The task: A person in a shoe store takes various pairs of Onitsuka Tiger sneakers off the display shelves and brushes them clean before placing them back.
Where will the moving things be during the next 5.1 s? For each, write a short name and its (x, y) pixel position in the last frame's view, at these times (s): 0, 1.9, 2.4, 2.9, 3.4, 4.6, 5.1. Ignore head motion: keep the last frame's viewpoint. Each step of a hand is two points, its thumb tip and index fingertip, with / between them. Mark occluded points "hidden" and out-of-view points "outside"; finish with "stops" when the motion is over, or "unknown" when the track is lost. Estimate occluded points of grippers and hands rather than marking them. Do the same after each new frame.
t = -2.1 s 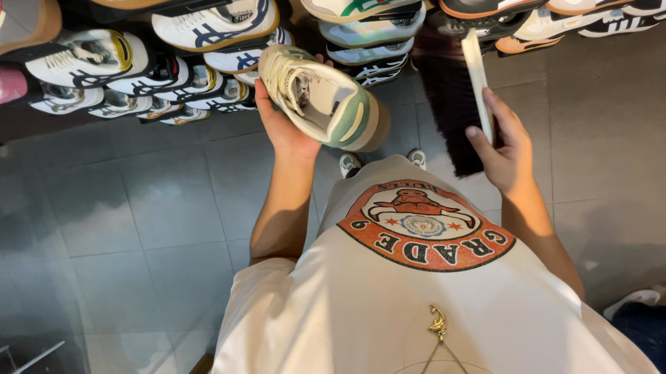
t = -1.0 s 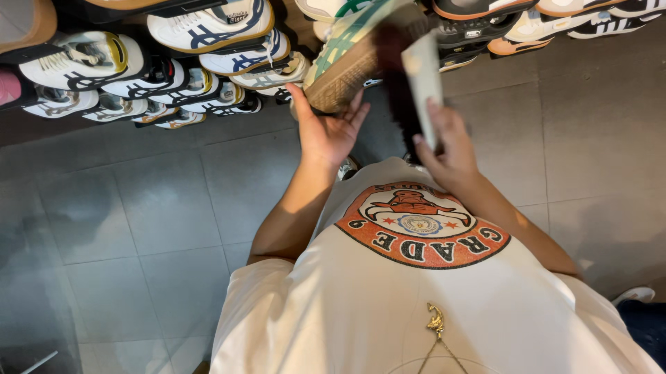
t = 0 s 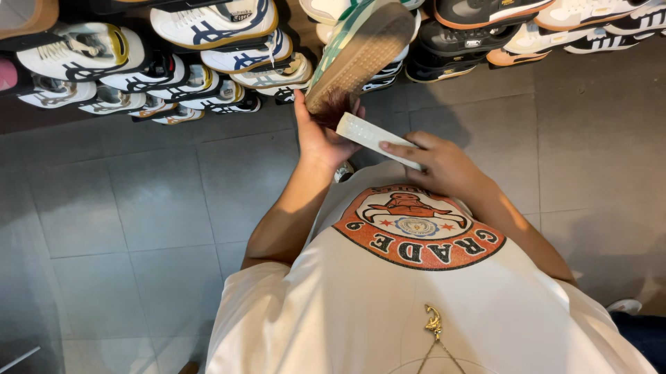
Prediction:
cream-handled brush with dark bristles: (373, 135) (471, 118) (467, 120) (459, 127) (456, 128) (471, 70) (420, 85)
white sneaker with pale sage stripes: hidden outside outside outside outside (357, 69) (357, 65)
right hand: (406, 170)/(386, 153) (484, 150)/(478, 116) (478, 154)/(473, 120) (470, 158)/(466, 125) (470, 159)/(465, 127) (469, 123)/(486, 87) (424, 148)/(429, 115)

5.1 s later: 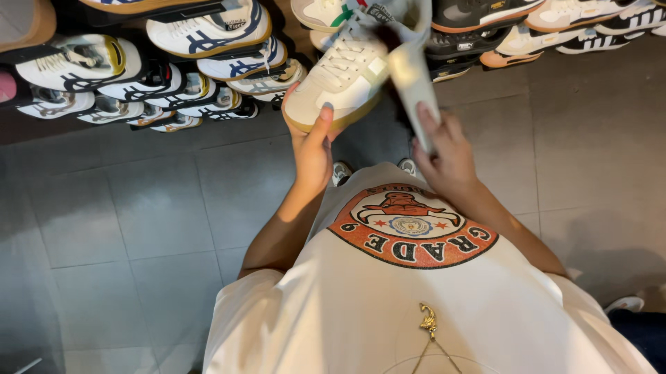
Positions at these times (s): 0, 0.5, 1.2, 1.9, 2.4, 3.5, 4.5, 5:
cream-handled brush with dark bristles: (411, 88) (455, 76) (388, 117) (473, 92) (418, 125) (467, 82) (452, 7) (303, 16)
white sneaker with pale sage stripes: (349, 71) (353, 81) (375, 104) (371, 123) (341, 130) (374, 112) (309, 126) (290, 132)
left hand: (329, 113)/(297, 92) (347, 141)/(301, 94) (356, 147)/(340, 111) (339, 167)/(329, 150) (321, 163)/(302, 133) (300, 140)/(313, 129) (276, 150)/(269, 147) (272, 154)/(254, 140)
right hand: (417, 150)/(420, 117) (462, 128)/(474, 88) (426, 167)/(405, 124) (484, 128)/(478, 86) (448, 161)/(437, 118) (476, 141)/(479, 106) (448, 29)/outside (315, 32)/outside

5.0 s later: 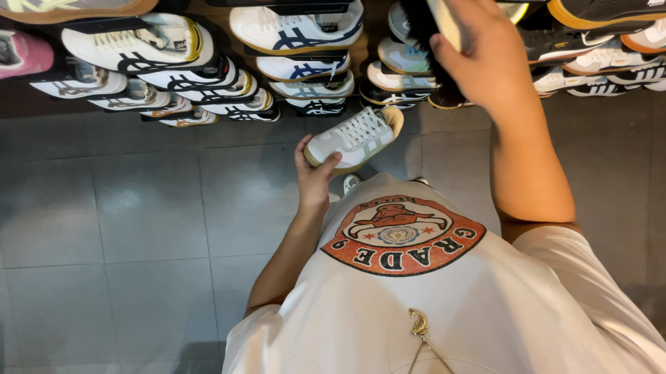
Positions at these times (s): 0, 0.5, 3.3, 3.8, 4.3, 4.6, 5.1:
cream-handled brush with dark bristles: (437, 26) hidden (654, 111) (647, 106) (639, 115) (640, 130) (635, 141)
white sneaker with green and red stripes: (401, 23) (401, 23) (401, 23) (401, 23) (401, 23) (472, 28) (470, 43)

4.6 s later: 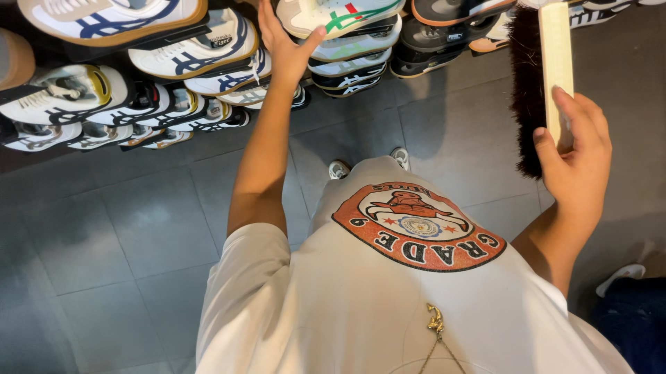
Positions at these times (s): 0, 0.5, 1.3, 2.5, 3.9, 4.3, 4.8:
cream-handled brush with dark bristles: (543, 83) (543, 96) (412, 81) (353, 132) (424, 98) (417, 90) (433, 75)
white sneaker with green and red stripes: (341, 15) (347, 29) (349, 69) (313, 139) (306, 145) (317, 113) (311, 98)
left hand: (330, 25)/outside (346, 60)/(300, 28) (305, 95)/(300, 86) (351, 157)/(308, 108) (289, 183)/(263, 154) (251, 127)/(259, 111) (234, 127)/(254, 111)
right hand: (545, 137)/(557, 100) (541, 144)/(555, 109) (435, 150)/(425, 116) (400, 181)/(384, 146) (448, 134)/(437, 104) (438, 141)/(449, 90) (435, 134)/(449, 97)

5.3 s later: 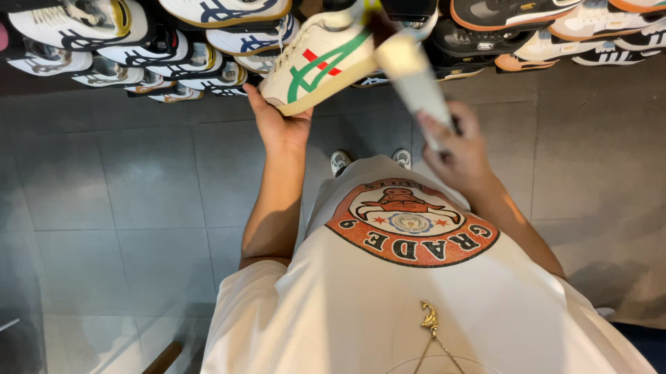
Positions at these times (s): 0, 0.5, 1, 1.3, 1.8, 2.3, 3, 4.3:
cream-handled brush with dark bristles: (414, 83) (355, 128) (398, 86) (378, 122) (393, 129) (524, 58) (374, 142) (367, 31)
white sneaker with green and red stripes: (323, 60) (355, 48) (352, 65) (364, 52) (377, 54) (387, 74) (323, 75) (264, 86)
left hand: (246, 86)/(278, 76) (283, 74)/(312, 75) (311, 100)/(349, 112) (323, 113)/(357, 108) (344, 112)/(385, 106) (357, 122)/(385, 115) (305, 121)/(334, 117) (241, 130)/(276, 132)
right hand: (430, 145)/(423, 121) (396, 163)/(376, 158) (418, 143)/(410, 128) (422, 153)/(397, 152) (444, 159)/(418, 156) (532, 114)/(541, 98) (426, 175)/(395, 161) (362, 65)/(360, 17)

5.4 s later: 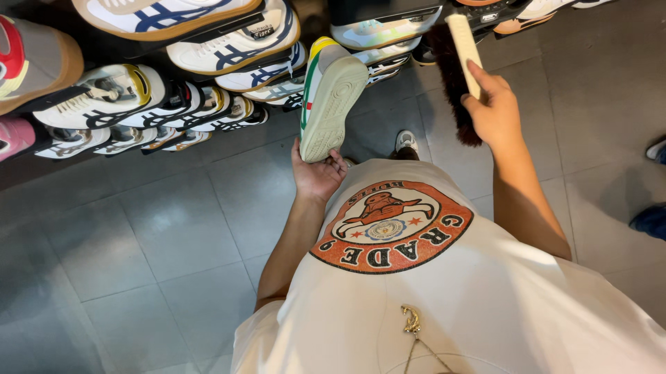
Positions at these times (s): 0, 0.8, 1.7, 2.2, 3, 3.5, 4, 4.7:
cream-handled brush with dark bristles: (460, 71) (463, 36) (468, 51) (490, 65) (484, 66) (482, 74) (485, 81) (486, 140)
white sneaker with green and red stripes: (331, 101) (344, 94) (375, 66) (386, 14) (385, 7) (384, 5) (382, 6) (379, 7)
left hand: (299, 145)/(328, 145) (307, 137)/(334, 137) (321, 101)/(338, 101) (347, 16)/(323, 11) outside outside unknown
right hand: (468, 104)/(470, 69) (468, 73)/(470, 35) (477, 88)/(477, 53) (496, 99)/(499, 65) (492, 100)/(493, 67) (489, 107)/(489, 75) (491, 112)/(492, 80) (495, 154)/(490, 131)

